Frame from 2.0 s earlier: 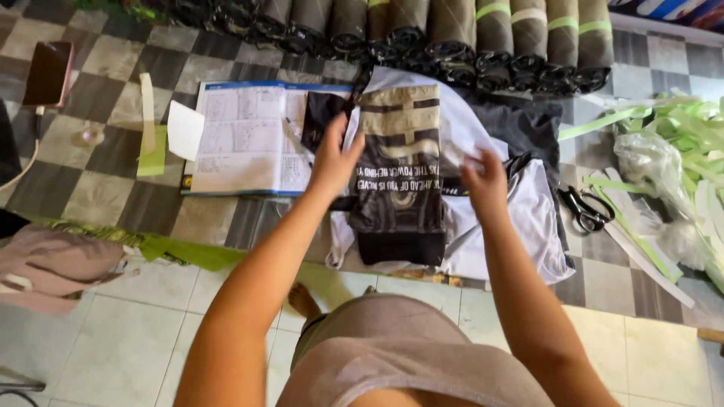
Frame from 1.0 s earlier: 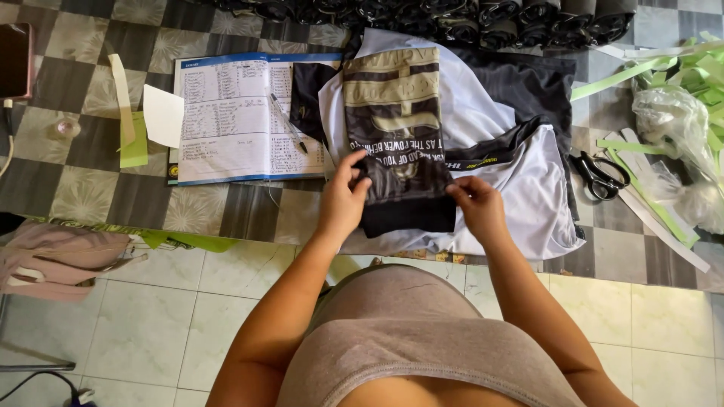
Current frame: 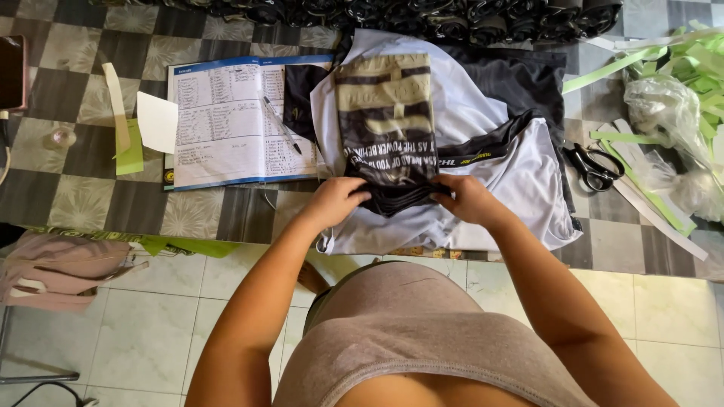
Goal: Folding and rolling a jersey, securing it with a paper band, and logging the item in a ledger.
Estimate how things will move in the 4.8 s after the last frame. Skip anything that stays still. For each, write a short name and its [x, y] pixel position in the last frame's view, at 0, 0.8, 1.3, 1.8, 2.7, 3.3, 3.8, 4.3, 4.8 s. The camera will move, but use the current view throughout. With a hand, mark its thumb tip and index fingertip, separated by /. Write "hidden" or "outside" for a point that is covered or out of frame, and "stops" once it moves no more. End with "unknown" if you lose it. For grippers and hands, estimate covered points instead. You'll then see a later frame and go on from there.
olive and black printed jersey: [388, 136] [386, 135] [389, 166] [388, 157] [390, 135] [395, 124] [395, 126] [349, 169] [72, 235]
wide green note with white back: [157, 122] [157, 122] [157, 122] [157, 122] [157, 122] [157, 122] [157, 122] [157, 122] [124, 123]
left hand: [370, 196]/[372, 187] [377, 202]/[391, 178] [374, 180]/[362, 173] [377, 199]/[386, 178] [384, 135]/[375, 136] [391, 136]/[377, 111] [391, 147]/[384, 104] [352, 198]/[336, 150] [37, 244]/[67, 228]
right hand: [437, 199]/[430, 183] [411, 203]/[404, 177] [411, 184]/[412, 183] [411, 134]/[434, 101] [399, 162]/[398, 132] [393, 122]/[398, 94] [396, 149]/[405, 108] [361, 183]/[352, 151] [88, 138]/[97, 138]

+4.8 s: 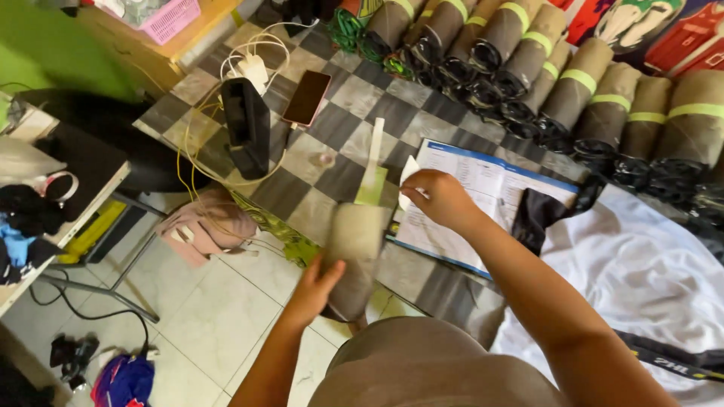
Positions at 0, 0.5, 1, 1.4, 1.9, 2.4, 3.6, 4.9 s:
olive and black printed jersey: [352, 260] [273, 216] [305, 175] [351, 195] [367, 215] [370, 205] [398, 225] [402, 227]
long green paper band: [374, 153] [374, 153] [350, 119] [354, 168] [367, 209] [421, 213] [400, 217] [404, 232]
left hand: [341, 263]/[337, 247] [255, 214]/[268, 214] [286, 165]/[303, 173] [350, 182]/[355, 193] [356, 203]/[365, 210] [373, 208]/[363, 198] [390, 215]/[396, 211] [394, 203]/[402, 223]
right hand: [403, 191]/[403, 192] [382, 127]/[395, 121] [378, 95]/[380, 94] [380, 199]/[380, 196] [404, 237]/[402, 234] [413, 201]/[409, 198] [406, 222]/[412, 201] [437, 264]/[436, 258]

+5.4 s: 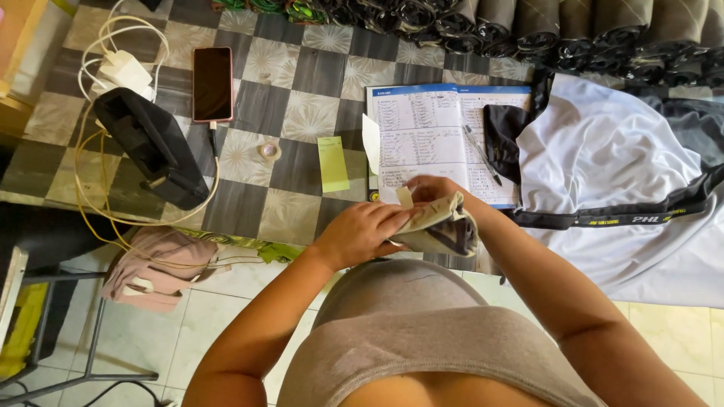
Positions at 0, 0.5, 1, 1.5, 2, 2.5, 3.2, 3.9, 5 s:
olive and black printed jersey: [430, 228] [413, 231] [408, 228] [407, 228] [407, 233] [403, 233] [402, 239] [406, 229] outside
long green paper band: [407, 201] [404, 214] [400, 227] [404, 225] [404, 229] [404, 230] [403, 228] [407, 223] outside
left hand: [409, 249]/[415, 213] [405, 246]/[412, 205] [404, 245]/[404, 210] [403, 251]/[404, 235] [401, 256]/[402, 247] [403, 258]/[395, 253] [403, 262]/[406, 244] [403, 229]/[411, 220] outside
right hand: [408, 217]/[399, 193] [417, 224]/[405, 217] [400, 233]/[407, 221] [403, 237]/[405, 235] [409, 248]/[412, 245] [408, 242]/[411, 240] [402, 242]/[417, 216] [416, 205]/[417, 208] [506, 172]/[498, 167]

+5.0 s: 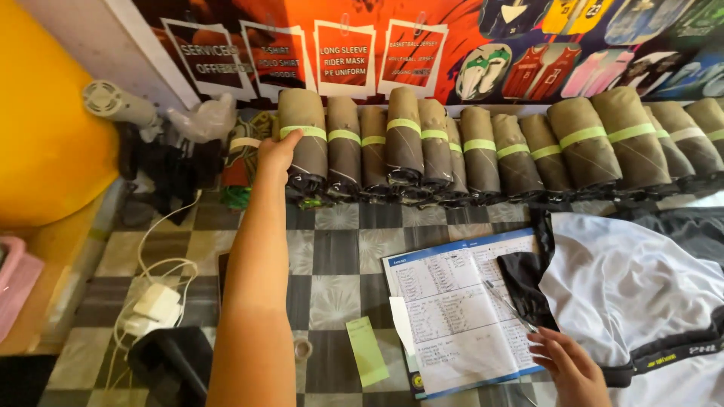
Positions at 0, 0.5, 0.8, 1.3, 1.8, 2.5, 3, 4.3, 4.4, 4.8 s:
olive and black printed jersey: [303, 138] [306, 144] [307, 164] [307, 164] [307, 164] hidden hidden hidden hidden hidden
wide green note with white back: [402, 324] [402, 324] [402, 324] [406, 319] [428, 318] [426, 321] [421, 307] stops
ballpoint pen: [509, 309] [509, 309] [509, 309] [509, 309] [509, 309] [538, 321] [455, 313] [446, 319] stops
left hand: [300, 129]/[284, 142] [301, 132]/[272, 134] [296, 129]/[280, 121] [400, 329]/[404, 317] [416, 337]/[420, 325] [431, 383]/[433, 355] [423, 385]/[424, 359] [422, 376]/[423, 350] stops
right hand: [551, 341]/[540, 332] [572, 339]/[560, 329] [550, 341]/[540, 333] [500, 362]/[493, 349] [536, 326]/[539, 324] [491, 317]/[496, 315] [418, 301]/[425, 318] stops

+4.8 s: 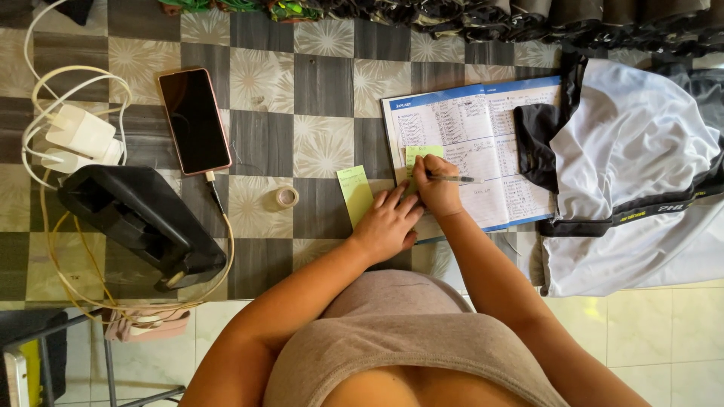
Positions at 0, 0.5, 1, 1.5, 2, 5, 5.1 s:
wide green note with white back: [422, 165] [425, 173] [423, 168] [423, 168] [422, 183] stops
ballpoint pen: [446, 177] [481, 165] [459, 177] [455, 178] [536, 230] [419, 279] [442, 266]
left hand: [415, 233]/[421, 208] [417, 233]/[425, 206] [416, 233]/[423, 207] [418, 233]/[423, 210] [355, 213]/[350, 180] unknown
right hand: [418, 160]/[426, 179] [442, 146]/[438, 168] [426, 160]/[432, 179] [424, 160]/[431, 179] [505, 202]/[484, 212] [407, 304]/[410, 296] [440, 295]/[444, 288]

